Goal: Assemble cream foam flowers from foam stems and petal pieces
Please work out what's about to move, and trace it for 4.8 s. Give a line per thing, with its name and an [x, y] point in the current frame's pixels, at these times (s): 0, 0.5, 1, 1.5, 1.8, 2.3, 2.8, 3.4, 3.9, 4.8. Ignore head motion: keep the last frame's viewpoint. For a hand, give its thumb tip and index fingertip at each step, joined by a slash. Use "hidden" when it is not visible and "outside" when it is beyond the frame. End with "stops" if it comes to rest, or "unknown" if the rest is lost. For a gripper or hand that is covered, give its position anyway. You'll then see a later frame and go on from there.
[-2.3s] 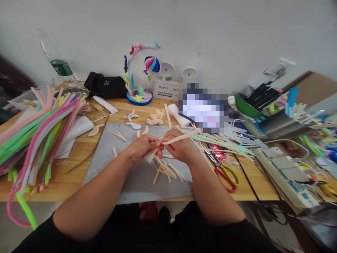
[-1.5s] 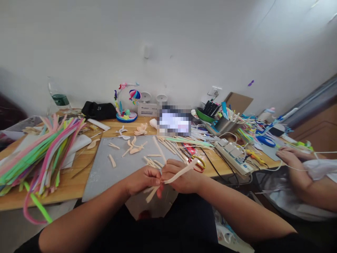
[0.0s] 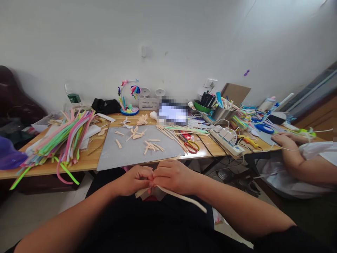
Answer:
cream fuzzy stem petal piece: [153, 185] [155, 165] [154, 170] [149, 159] [146, 156] [143, 153] [154, 160] [154, 164] [162, 161] [154, 163]
left hand: [156, 184]/[151, 193] [150, 169]/[150, 175] [155, 170]/[151, 179] [149, 163]/[150, 167] [145, 153]/[148, 155] [145, 151]/[145, 156] [157, 164]/[155, 171] [155, 169]/[154, 175] [150, 169]/[153, 166] [156, 163]/[156, 167]
right hand: [155, 185]/[157, 185] [152, 166]/[155, 171] [156, 170]/[155, 170] [152, 161]/[153, 165] [150, 159]/[147, 159] [152, 169]/[147, 165] [156, 159]/[155, 162] [158, 161]/[156, 163] [164, 156]/[162, 160] [153, 155]/[152, 152]

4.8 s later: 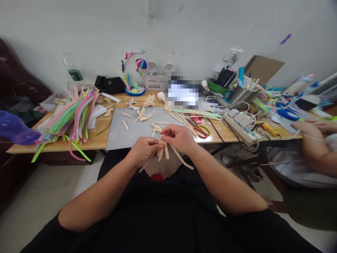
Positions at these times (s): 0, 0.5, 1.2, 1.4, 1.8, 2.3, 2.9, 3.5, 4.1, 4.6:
cream fuzzy stem petal piece: [163, 145] [162, 143] [163, 144] [162, 144] [162, 146] [159, 142] [155, 138] [154, 136] [155, 144] [156, 152]
left hand: [165, 146]/[164, 150] [164, 144]/[162, 150] [166, 144]/[163, 149] [166, 145]/[163, 151] [165, 146]/[164, 152] [163, 143]/[162, 149] [159, 139]/[159, 141] [158, 138]/[159, 136] [154, 140]/[154, 141] [158, 153]/[157, 156]
right hand: [161, 138]/[161, 135] [162, 139]/[165, 144] [163, 140]/[166, 145] [163, 140]/[167, 145] [163, 143]/[166, 147] [163, 140]/[161, 146] [160, 142]/[160, 149] [157, 142]/[152, 143] [158, 145]/[158, 152] [160, 150]/[165, 156]

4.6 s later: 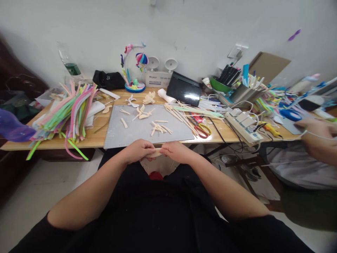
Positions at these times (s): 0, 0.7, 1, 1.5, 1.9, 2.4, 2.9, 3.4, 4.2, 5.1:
cream fuzzy stem petal piece: [155, 153] [158, 158] [158, 158] [155, 160] [157, 158] [161, 154] [160, 150] [164, 156] [159, 146] [159, 146]
left hand: [158, 153]/[156, 156] [167, 153]/[166, 161] [166, 154]/[165, 159] [165, 155]/[164, 160] [166, 155]/[163, 162] [164, 156]/[163, 161] [162, 151]/[161, 157] [164, 157]/[161, 165] [159, 146]/[158, 153] [158, 147]/[157, 153]
right hand: [159, 150]/[164, 157] [163, 157]/[167, 159] [164, 156]/[166, 155] [167, 154]/[168, 155] [165, 155]/[166, 154] [170, 152]/[170, 152] [173, 151]/[170, 152] [168, 151]/[170, 153] [166, 152]/[165, 153] [163, 152]/[163, 155]

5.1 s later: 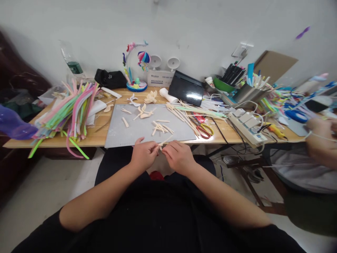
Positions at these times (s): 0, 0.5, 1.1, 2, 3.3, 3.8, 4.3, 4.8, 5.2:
cream fuzzy stem petal piece: [160, 146] [164, 149] [160, 148] [164, 149] [160, 150] [155, 134] [164, 141] stops
left hand: [159, 147]/[159, 153] [163, 152]/[163, 160] [161, 151]/[160, 155] [165, 150]/[164, 159] [159, 152]/[156, 157] [159, 139]/[159, 144] [163, 148]/[163, 155] [162, 150]/[162, 157] [162, 153]/[157, 161]
right hand: [165, 152]/[164, 155] [164, 149]/[167, 150] [163, 150]/[164, 151] [168, 148]/[168, 149] [163, 150]/[163, 152] [162, 146]/[161, 142] [163, 138]/[163, 145] [161, 140]/[161, 151] [159, 141]/[160, 153]

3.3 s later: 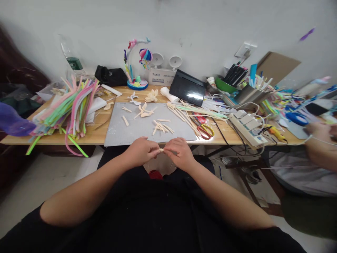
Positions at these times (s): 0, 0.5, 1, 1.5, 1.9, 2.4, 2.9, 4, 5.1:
cream fuzzy stem petal piece: [161, 150] [155, 134] [164, 142] [165, 141] [166, 143] stops
left hand: [159, 153]/[156, 157] [160, 139]/[160, 144] [164, 148]/[163, 156] [162, 150]/[162, 157] [163, 153]/[157, 162] [162, 153]/[160, 152] [162, 151]/[158, 151] [160, 148]/[159, 150] [162, 150]/[161, 157]
right hand: [164, 151]/[163, 153] [163, 147]/[162, 142] [164, 138]/[163, 145] [161, 140]/[161, 151] [160, 142]/[160, 154] [164, 139]/[164, 149] [164, 139]/[165, 150] [164, 142]/[164, 147] [160, 143]/[162, 149]

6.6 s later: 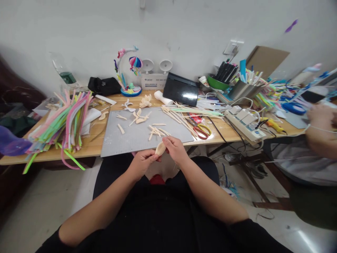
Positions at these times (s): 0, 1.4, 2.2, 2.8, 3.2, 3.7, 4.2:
cream fuzzy stem petal piece: [161, 148] [145, 138] [145, 125] [153, 107] [150, 108] [150, 111] [140, 109]
left hand: [159, 156]/[161, 161] [144, 131]/[144, 135] [143, 121]/[143, 126] [134, 102]/[136, 105] [132, 103]/[133, 103] [136, 105]/[138, 106] [142, 104]/[141, 107]
right hand: [164, 139]/[165, 148] [144, 143]/[145, 149] [146, 131]/[146, 136] [157, 108]/[158, 112] [158, 106]/[156, 106] [154, 112]/[155, 112] [142, 113]/[143, 115]

